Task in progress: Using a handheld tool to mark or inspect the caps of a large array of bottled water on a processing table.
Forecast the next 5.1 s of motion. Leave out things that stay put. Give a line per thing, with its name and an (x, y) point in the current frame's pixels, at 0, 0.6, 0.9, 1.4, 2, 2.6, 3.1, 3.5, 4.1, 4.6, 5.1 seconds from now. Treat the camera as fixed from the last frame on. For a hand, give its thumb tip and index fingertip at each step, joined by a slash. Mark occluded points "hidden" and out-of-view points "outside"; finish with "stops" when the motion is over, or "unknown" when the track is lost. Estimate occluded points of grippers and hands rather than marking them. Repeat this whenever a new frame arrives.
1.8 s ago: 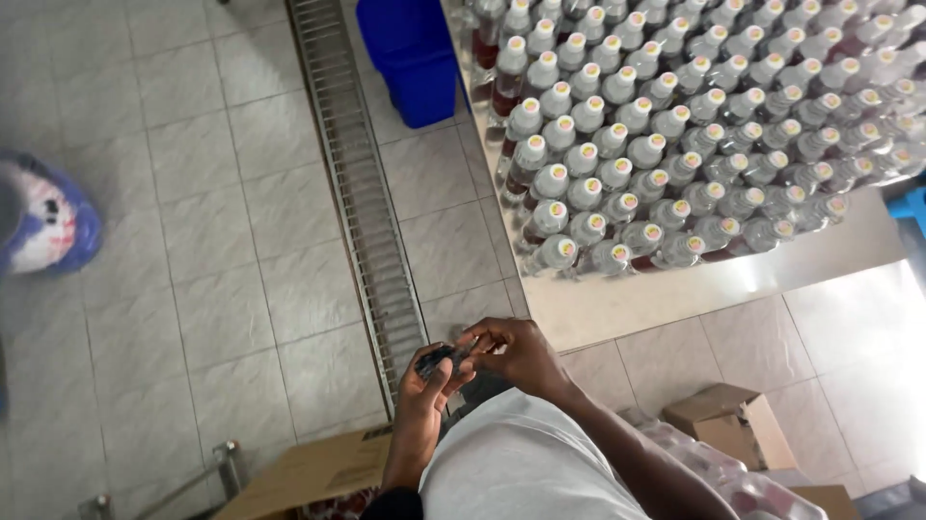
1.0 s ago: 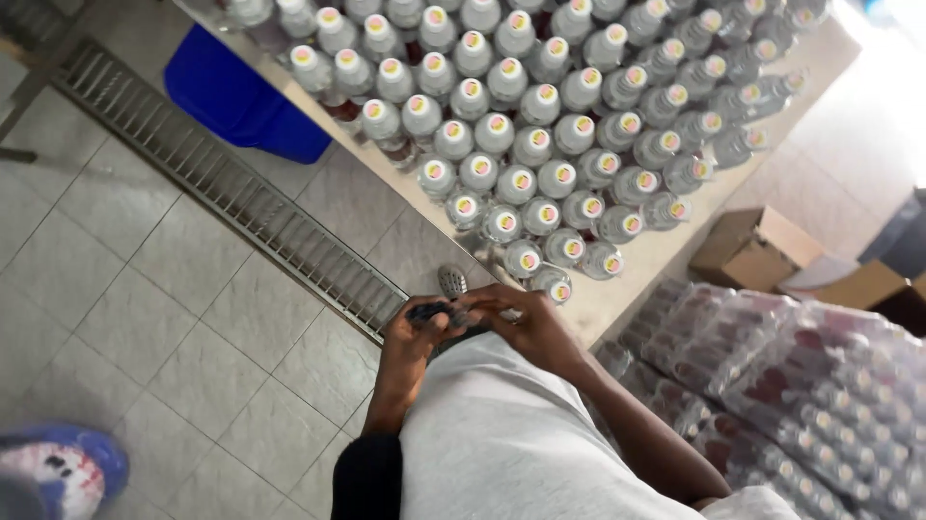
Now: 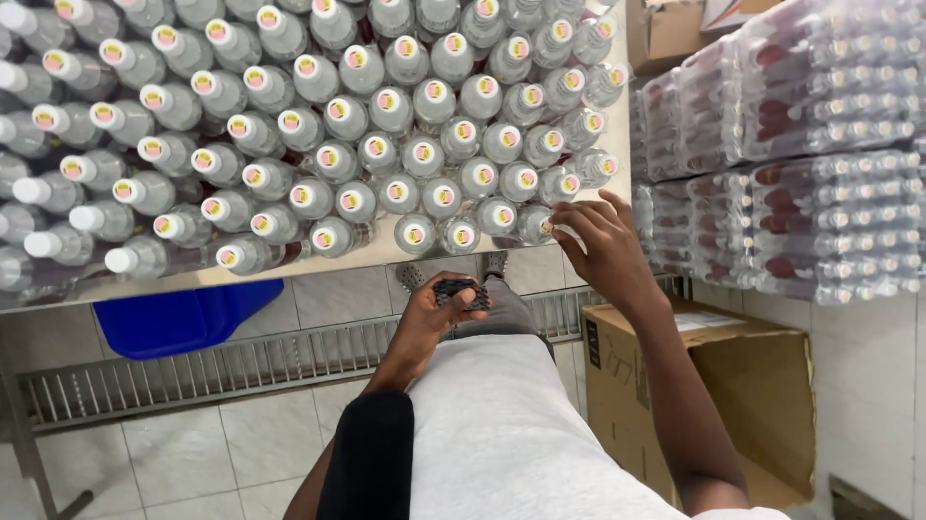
bundle of dark printed plastic cap seals: (460, 293) (489, 269) (497, 258) (497, 239) (490, 231) (457, 238) (453, 245) (454, 247) (459, 245) (458, 244) (472, 246)
clear plastic cap seal: hidden hidden hidden hidden hidden (524, 160) (531, 179) (526, 180) (528, 178) (535, 179) hidden
left hand: (472, 291)/(474, 281) (500, 267)/(501, 256) (509, 257)/(507, 246) (510, 236)/(505, 227) (503, 232)/(497, 218) (465, 236)/(462, 223) (460, 244)/(457, 232) (463, 245)/(461, 233) (468, 244)/(464, 232) (470, 242)/(466, 230) (483, 241)/(480, 229)
right hand: (552, 232)/(551, 224) (547, 242)/(558, 234) (546, 239)/(544, 208) (547, 241)/(552, 217) (529, 228)/(529, 200) (540, 165)/(520, 156) (536, 193)/(535, 177) (539, 195)/(520, 178) (534, 198)/(524, 176) (537, 206)/(528, 169) (505, 242)/(500, 204)

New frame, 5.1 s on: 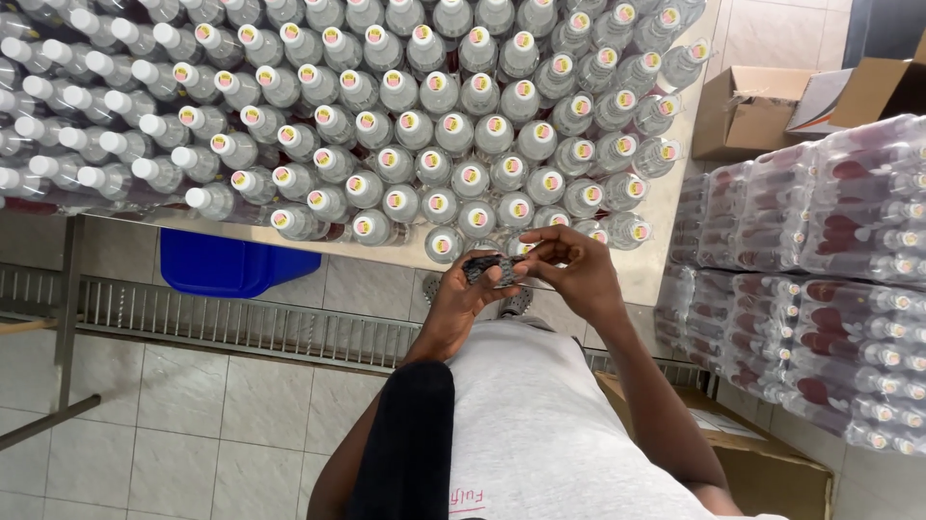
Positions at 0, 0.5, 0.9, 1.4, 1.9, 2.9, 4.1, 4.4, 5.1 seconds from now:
bundle of dark printed plastic cap seals: (488, 269) (460, 260) (452, 262) (457, 263) (457, 263) (483, 251) (433, 246) (447, 241) (454, 241)
clear plastic cap seal: hidden hidden hidden hidden hidden hidden (553, 160) (549, 165) (560, 181)
left hand: (498, 267)/(500, 256) (463, 254)/(466, 252) (456, 259)/(457, 258) (462, 258)/(463, 259) (463, 258)/(463, 257) (493, 250)/(499, 238) (441, 243)/(450, 237) (453, 236)/(460, 229) (462, 236)/(466, 227)
right hand: (517, 272)/(522, 237) (534, 245)/(517, 233) (532, 254)/(527, 244) (536, 257)/(533, 248) (538, 265)/(519, 243) (504, 264)/(515, 229) (555, 172)/(549, 152) (559, 166)/(545, 165) (565, 195)/(566, 192)

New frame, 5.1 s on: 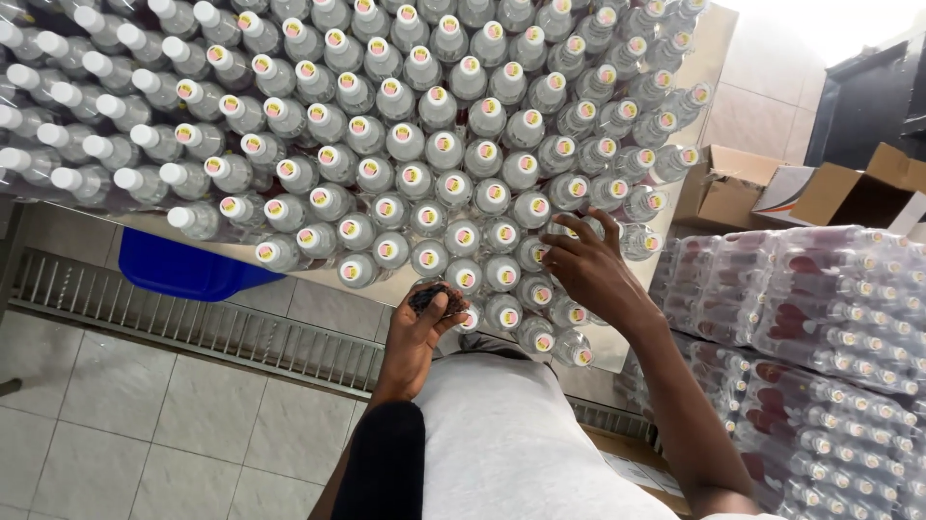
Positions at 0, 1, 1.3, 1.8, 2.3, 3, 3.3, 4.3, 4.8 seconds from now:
bundle of dark printed plastic cap seals: (434, 299) (454, 283) (452, 285) (434, 289) (406, 300) (420, 299) (437, 290) (431, 291) (414, 295)
clear plastic cap seal: hidden hidden (481, 275) (527, 188) (543, 204) (538, 206) hidden hidden hidden
clear plastic cap seal: hidden hidden hidden hidden hidden hidden hidden (487, 212) (507, 233)
left hand: (443, 297)/(448, 286) (465, 280)/(473, 269) (465, 285)/(473, 274) (442, 288)/(449, 277) (411, 296)/(418, 285) (429, 297)/(437, 286) (447, 286)/(457, 277) (439, 291)/(448, 280) (422, 295)/(430, 283)
right hand: (547, 268)/(548, 267) (488, 298)/(496, 262) (478, 291)/(487, 263) (540, 198)/(526, 186) (541, 214)/(545, 208) (538, 222)/(531, 180) (493, 277)/(500, 250) (499, 225)/(484, 214) (506, 246)/(515, 242)

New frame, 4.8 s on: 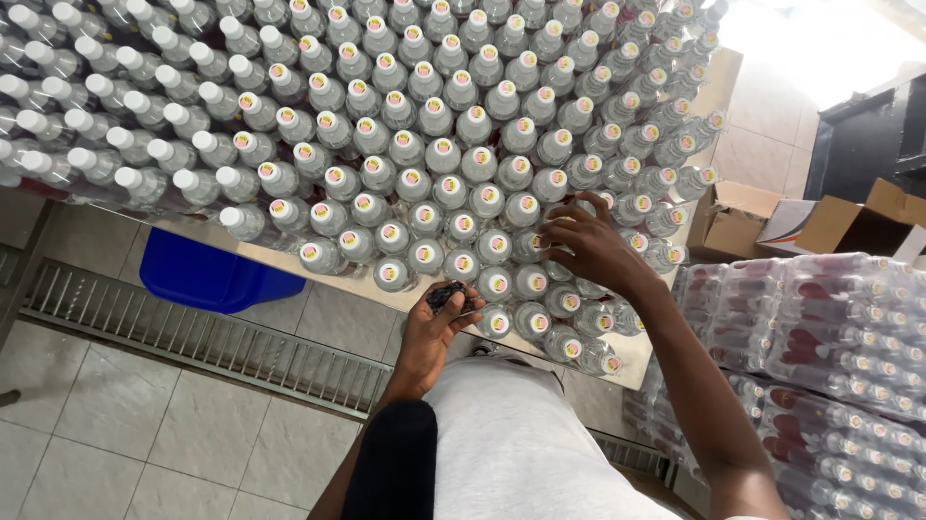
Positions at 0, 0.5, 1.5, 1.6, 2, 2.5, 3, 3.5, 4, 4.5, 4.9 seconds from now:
bundle of dark printed plastic cap seals: (450, 298) (457, 297) (495, 296) (498, 299) (471, 291) (456, 294) (461, 297) (484, 302) (498, 307) (431, 287) (429, 299)
clear plastic cap seal: hidden hidden hidden (523, 294) (533, 269) (536, 281) (536, 280) hidden hidden hidden hidden
clear plastic cap seal: hidden hidden hidden hidden hidden hidden hidden hidden (528, 308) (493, 309) (497, 319)
left hand: (459, 297)/(465, 287) (467, 295)/(473, 286) (506, 301)/(508, 292) (507, 302)/(509, 292) (482, 289)/(485, 281) (464, 292)/(470, 282) (469, 295)/(475, 283) (495, 306)/(497, 293) (510, 317)/(515, 302) (446, 286)/(447, 277) (439, 298)/(440, 286)
right hand: (538, 254)/(547, 249) (538, 255)/(537, 242) (518, 314)/(528, 283) (525, 303)/(535, 278) (542, 271)/(532, 261) (538, 290)/(533, 284) (538, 293)/(530, 266) (508, 318)/(517, 287) (535, 319)/(539, 295) (510, 311)/(498, 302) (507, 327)/(498, 326)

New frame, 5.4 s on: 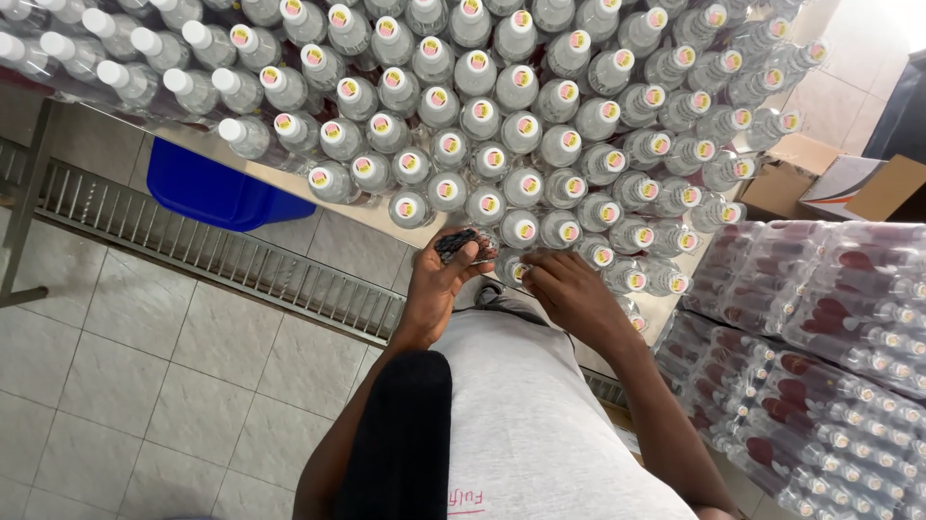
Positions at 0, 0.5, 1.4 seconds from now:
bundle of dark printed plastic cap seals: (460, 244) (460, 250) (475, 257)
left hand: (472, 246)/(475, 231) (472, 251)/(475, 236) (492, 258)/(494, 253)
right hand: (524, 285)/(530, 285) (528, 285)/(506, 257) (502, 275)/(512, 243)

